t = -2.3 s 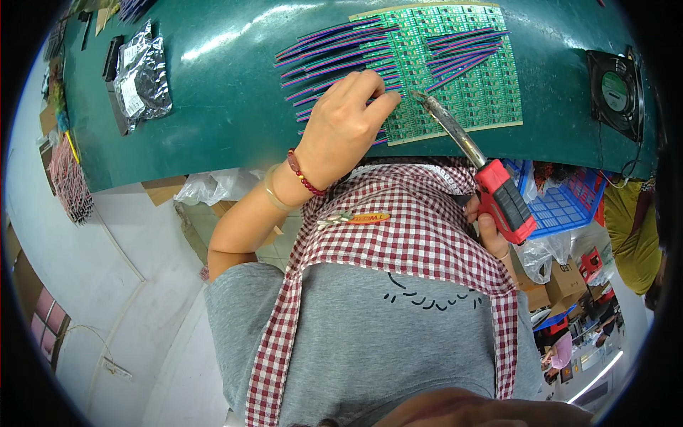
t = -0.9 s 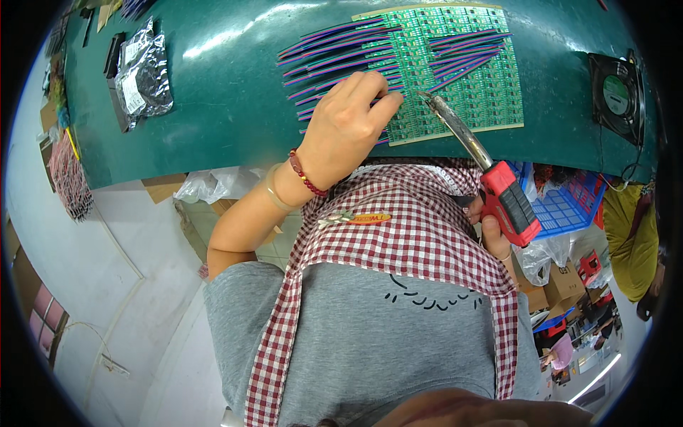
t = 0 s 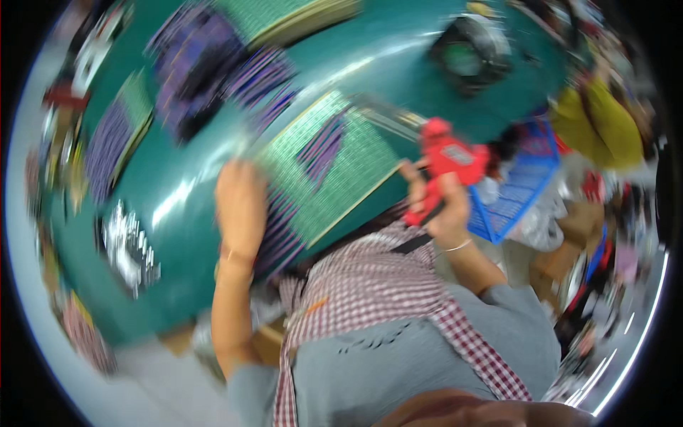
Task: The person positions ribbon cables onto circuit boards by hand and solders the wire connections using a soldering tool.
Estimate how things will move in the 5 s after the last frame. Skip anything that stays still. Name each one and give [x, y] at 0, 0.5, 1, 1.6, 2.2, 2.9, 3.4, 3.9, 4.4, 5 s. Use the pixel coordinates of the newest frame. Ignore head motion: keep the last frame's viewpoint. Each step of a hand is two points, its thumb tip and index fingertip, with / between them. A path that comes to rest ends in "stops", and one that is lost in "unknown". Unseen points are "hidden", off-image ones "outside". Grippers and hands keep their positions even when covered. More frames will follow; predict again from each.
red soldering gun: [440, 147] [426, 145] [430, 150] [446, 160] [486, 171] [477, 166] [470, 165] [475, 165] [471, 160] [459, 147]
left hand: [262, 178]/[258, 178] [247, 168]/[243, 167] [244, 161]/[242, 160] [464, 382]/[459, 377] [502, 409]/[488, 420] [482, 416]/[470, 422] outside/[459, 426] outside outside [310, 233]/[306, 235]
right hand: [449, 170]/[421, 161] [427, 170]/[406, 160] [427, 175]/[406, 165] [445, 185]/[422, 173] [483, 190]/[461, 175] [476, 190]/[453, 173] [469, 190]/[441, 176] [474, 191]/[446, 175] [470, 186]/[440, 171] [462, 175]/[431, 160]

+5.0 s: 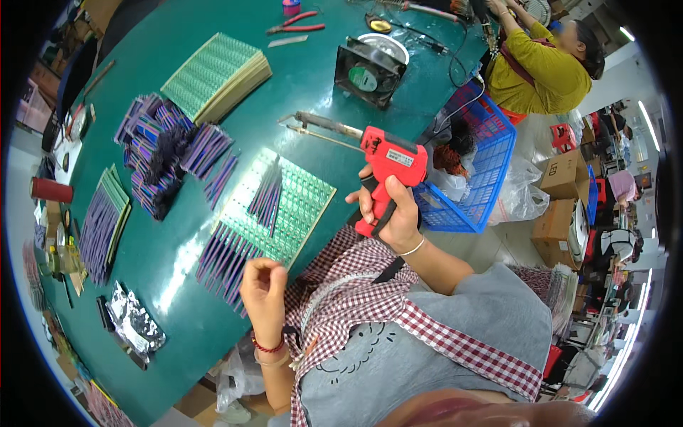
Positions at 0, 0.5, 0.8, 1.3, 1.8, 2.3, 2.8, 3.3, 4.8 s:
red soldering gun: [382, 151] [361, 195] [369, 221] [374, 223] [371, 226] [370, 232] [374, 230] [385, 223] [373, 229]
left hand: [281, 266]/[277, 269] [270, 261]/[267, 258] [277, 261]/[274, 257] stops
right hand: [393, 174]/[364, 171] [388, 214]/[357, 215] [388, 243]/[368, 235] [388, 255]/[370, 236] [386, 254]/[369, 237] [382, 264]/[374, 255] [386, 262]/[382, 258] [391, 262]/[387, 256] [389, 259]/[380, 255]

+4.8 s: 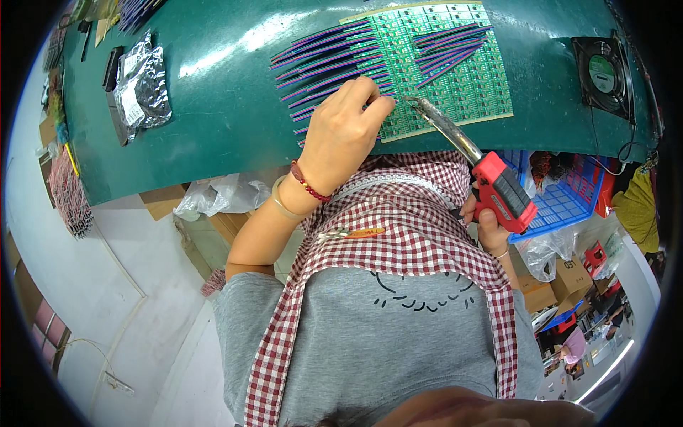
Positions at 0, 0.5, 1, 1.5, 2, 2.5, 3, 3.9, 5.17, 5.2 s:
red soldering gun: [490, 172] [486, 171] [490, 175] [488, 175] [500, 176] [528, 171] [566, 184] [565, 102] [501, 169] [502, 168]
small bunch of purple ribbon cables: [448, 48] [448, 48] [448, 48] [448, 48] [448, 48] [448, 48] [468, 41] [408, 58] [399, 60] [399, 60]
left hand: [383, 110]/[388, 103] [384, 110]/[387, 104] [385, 110]/[386, 103] [383, 110]/[386, 102] [383, 110]/[385, 104] [375, 87]/[377, 79] [452, 54]/[451, 36] [378, 91]/[375, 85] [373, 120]/[382, 114] [374, 120]/[383, 114]
right hand: [481, 212]/[471, 195] [475, 210]/[466, 200] [476, 210]/[467, 205] [474, 211]/[465, 205] [483, 217]/[479, 177] [512, 206]/[502, 167] [551, 208]/[544, 170] [566, 130]/[538, 98] [495, 210]/[481, 172] [495, 210]/[481, 172]

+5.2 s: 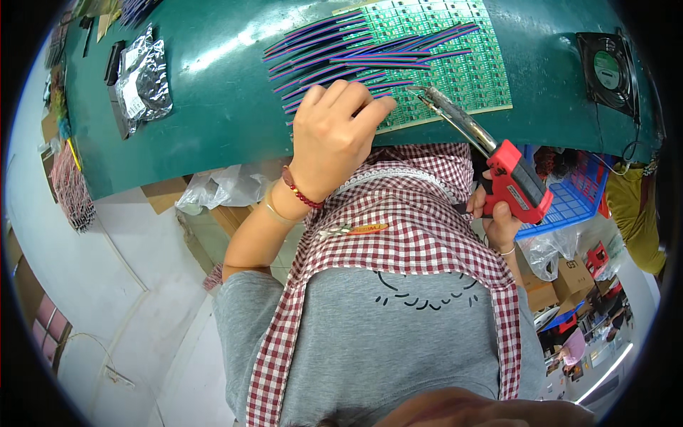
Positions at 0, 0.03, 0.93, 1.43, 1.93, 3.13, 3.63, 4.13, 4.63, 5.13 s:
red soldering gun: [505, 164] [506, 164] [484, 170] [488, 171] [507, 173] [489, 173] [486, 175] [488, 176] [495, 177] [487, 177]
right hand: [498, 206]/[484, 168] [499, 206]/[485, 168] [468, 205]/[465, 195] [470, 207]/[467, 200] [492, 219]/[484, 172] [471, 210]/[468, 201] stops

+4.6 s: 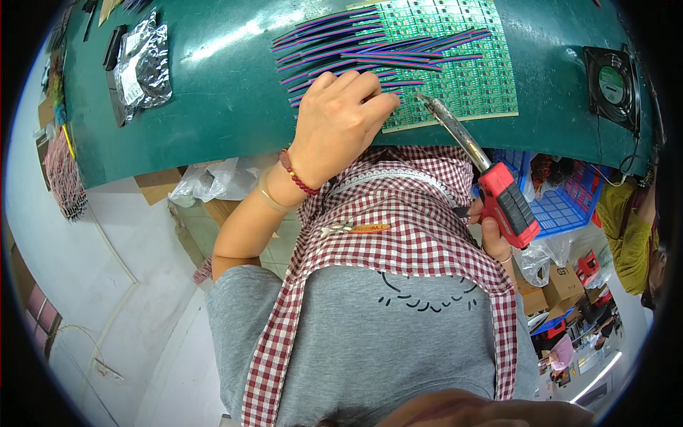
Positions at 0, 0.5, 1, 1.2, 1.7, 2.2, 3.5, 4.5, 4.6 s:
red soldering gun: [496, 183] [488, 183] [486, 183] [495, 182] [493, 182] [599, 204] [646, 163] [624, 210] [592, 185]
purple ribbon cable: hidden hidden hidden hidden hidden hidden hidden [404, 63] [393, 83]
left hand: [387, 108]/[391, 105] [386, 107]/[391, 104] [386, 107]/[392, 103] [386, 107]/[391, 104] [385, 106]/[390, 104] [379, 106]/[384, 102] [384, 65]/[385, 56] [402, 67]/[403, 59] [387, 86]/[389, 80]
right hand: [472, 216]/[473, 208] [468, 214]/[469, 206] [467, 214]/[468, 206] [473, 216]/[472, 207] [472, 216]/[472, 205] [585, 231]/[577, 183] [642, 174]/[635, 164] [611, 224]/[608, 186] [575, 212]/[566, 169]

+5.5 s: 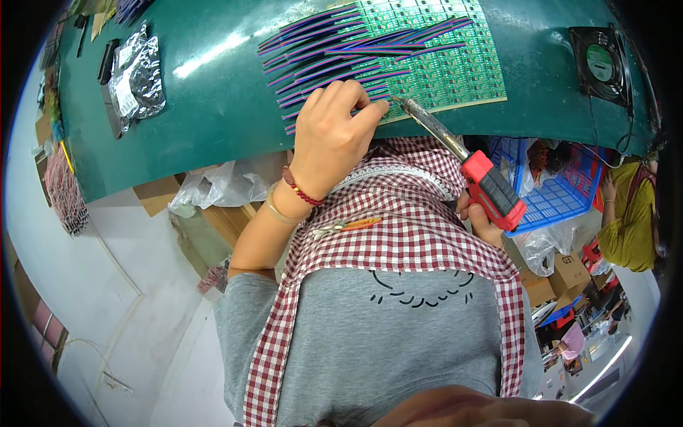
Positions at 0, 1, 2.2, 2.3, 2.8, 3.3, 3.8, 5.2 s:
red soldering gun: [478, 171] [479, 175] [478, 179] [483, 181] [484, 183] [511, 176] [519, 173] [486, 180]
purple ribbon cable: hidden hidden hidden hidden hidden hidden [405, 50] [370, 110]
left hand: [373, 114]/[380, 108] [374, 113]/[382, 107] [372, 111]/[381, 106] [371, 111]/[380, 107] [371, 113]/[380, 108] [381, 102]/[390, 91] [383, 71]/[386, 67] [375, 121]/[383, 111]
right hand: [458, 206]/[458, 197] [459, 209]/[460, 202] [460, 210]/[461, 203] [461, 210]/[463, 203] [463, 210]/[464, 203] [492, 209]/[479, 189] [499, 207]/[495, 166] [463, 212]/[462, 207]

